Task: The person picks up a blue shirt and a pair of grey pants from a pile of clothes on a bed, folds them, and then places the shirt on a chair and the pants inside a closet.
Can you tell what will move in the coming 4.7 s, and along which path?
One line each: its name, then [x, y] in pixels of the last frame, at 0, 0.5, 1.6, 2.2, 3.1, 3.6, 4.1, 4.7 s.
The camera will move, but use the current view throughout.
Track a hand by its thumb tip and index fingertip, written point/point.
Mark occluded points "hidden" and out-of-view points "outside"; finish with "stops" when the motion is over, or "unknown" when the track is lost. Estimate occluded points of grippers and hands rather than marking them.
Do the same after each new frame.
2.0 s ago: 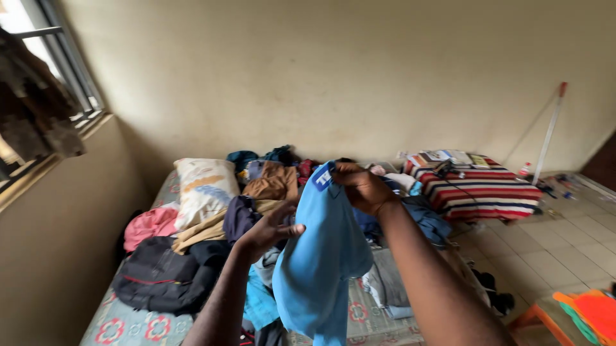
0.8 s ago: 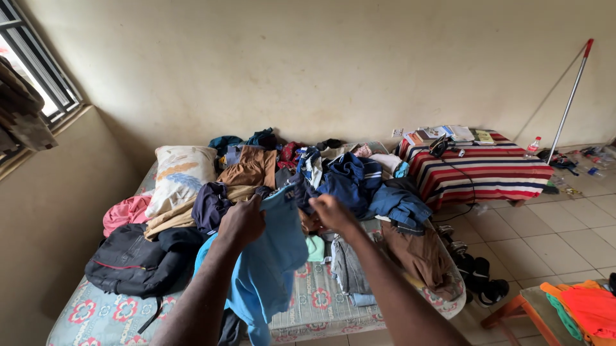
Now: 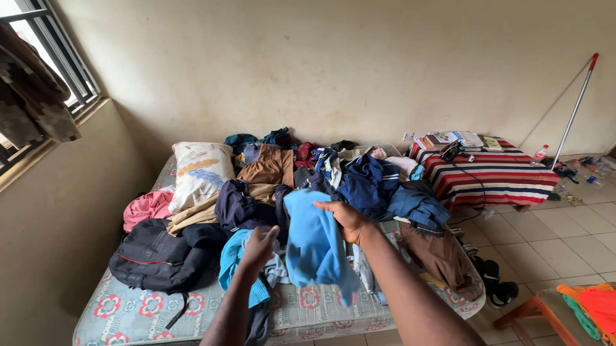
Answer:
light blue T-shirt: [314, 240] [299, 271] [300, 250] [335, 252] [323, 246] [335, 245] [324, 240] [317, 261]
left hand: [275, 227]/[275, 231] [265, 226]/[284, 229] [274, 205]/[270, 223] [275, 228]/[288, 235] [289, 224]/[293, 228] [300, 273]/[299, 290] [278, 205]/[283, 208] [312, 204]/[318, 198]
right hand: [315, 203]/[307, 212] [312, 207]/[303, 223] [346, 228]/[339, 223] [344, 210]/[331, 205] [365, 207]/[350, 190] [360, 202]/[349, 189] [367, 215]/[353, 206] [344, 255]/[329, 208]

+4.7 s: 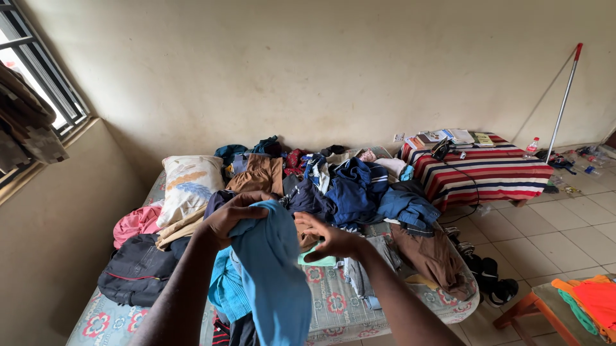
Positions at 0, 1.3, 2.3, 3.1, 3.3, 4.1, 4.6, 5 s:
light blue T-shirt: [272, 269] [246, 281] [256, 274] [266, 263] [269, 264] [305, 249] [295, 227] [284, 221]
left hand: [266, 213]/[273, 206] [234, 229]/[240, 216] [232, 220]/[231, 199] [222, 243]/[221, 225] [221, 236]/[217, 222] [284, 195]/[285, 205] [285, 183]/[288, 181] [270, 249]/[268, 227]
right hand: [305, 262]/[296, 215] [295, 306]/[272, 273] [308, 227]/[297, 232] [330, 234]/[322, 228] [333, 220]/[328, 222] [335, 203]/[330, 197] [300, 202]/[302, 187] [309, 183]/[299, 178]

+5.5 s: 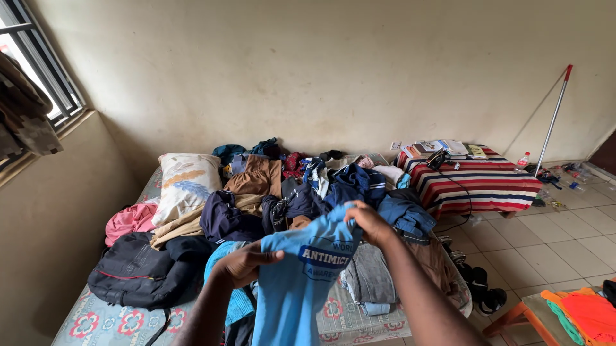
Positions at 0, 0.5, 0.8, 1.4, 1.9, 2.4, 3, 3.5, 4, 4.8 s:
light blue T-shirt: [300, 274] [326, 281] [339, 281] [293, 253] [293, 253] [300, 277] [312, 265] [263, 263] [237, 298] [441, 341]
left hand: [282, 254]/[293, 244] [311, 256]/[322, 243] [299, 238]/[301, 238] [263, 256]/[284, 267] [262, 244]/[268, 237] [293, 255]/[295, 247] [279, 227]/[298, 230] [242, 258]/[259, 263] [248, 266]/[254, 271] [409, 291]/[400, 269]
right hand: [346, 217]/[341, 208] [334, 274]/[314, 249] [342, 266]/[338, 260] [295, 219]/[293, 219] [321, 229]/[315, 226] [312, 247]/[317, 255] [317, 244]/[318, 246] [296, 240]/[295, 238] [295, 275]/[305, 241] [440, 327]/[422, 273]

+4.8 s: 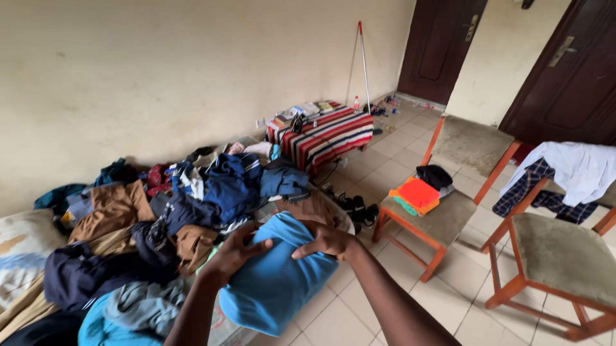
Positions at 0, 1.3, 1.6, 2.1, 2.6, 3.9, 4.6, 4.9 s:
light blue T-shirt: [276, 272] [403, 143] [420, 136] [424, 160] [422, 174] [439, 159] hidden hidden
left hand: [271, 246]/[267, 231] [380, 144]/[377, 143] [398, 143]/[395, 143] [397, 177]/[391, 176] [402, 191]/[395, 194] [343, 213]/[343, 213] [258, 298]/[259, 295] [221, 317]/[224, 313]
right hand: [296, 260]/[281, 226] [414, 151]/[411, 147] [429, 141]/[433, 135] [426, 172]/[426, 168] [427, 184]/[424, 181] [356, 179]/[351, 177] [290, 249]/[283, 250] [252, 265]/[246, 267]

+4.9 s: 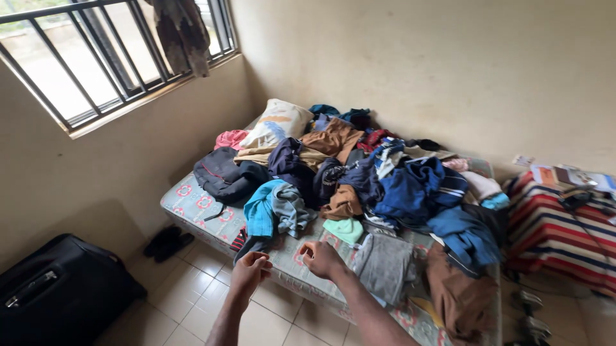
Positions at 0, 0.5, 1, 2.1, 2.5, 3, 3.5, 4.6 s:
navy T-shirt with white print: [349, 178] [349, 178] [349, 178] [349, 178] [349, 178] [363, 183] [346, 163] [249, 198]
left hand: [263, 259]/[269, 260] [246, 225]/[252, 226] [233, 199]/[239, 201] [270, 165]/[274, 168] [293, 157]/[294, 161] [293, 176]/[294, 179] [288, 171]/[289, 174] [247, 159]/[254, 153]
right hand: [306, 257]/[304, 253] [284, 226]/[282, 224] [271, 208]/[271, 206] [297, 192]/[295, 191] [319, 196]/[318, 194] [326, 196]/[329, 196] [338, 159]/[337, 158] [291, 135]/[294, 129]

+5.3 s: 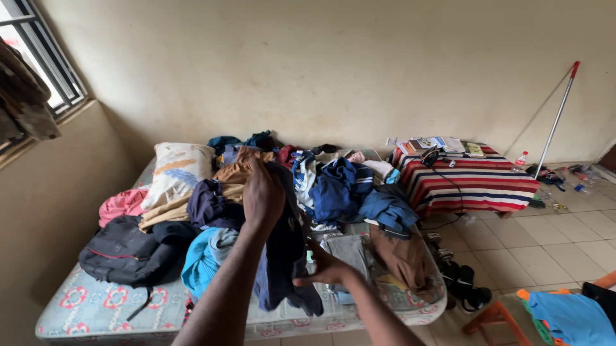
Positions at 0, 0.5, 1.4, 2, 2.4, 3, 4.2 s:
navy T-shirt with white print: [284, 245] [299, 260] [297, 267] [286, 289] [285, 282] [302, 286] [302, 287]
left hand: [273, 172]/[259, 161] [276, 183]/[273, 186] [232, 237]/[220, 231] [222, 237]/[215, 236] [231, 230]/[235, 244] [288, 221]/[295, 224] [300, 263]/[297, 249]
right hand: [300, 283]/[304, 241] [314, 274]/[313, 251] [359, 224]/[360, 212] [350, 224]/[357, 222] [356, 217]/[347, 227] [304, 242]/[306, 224] [328, 234]/[320, 237]

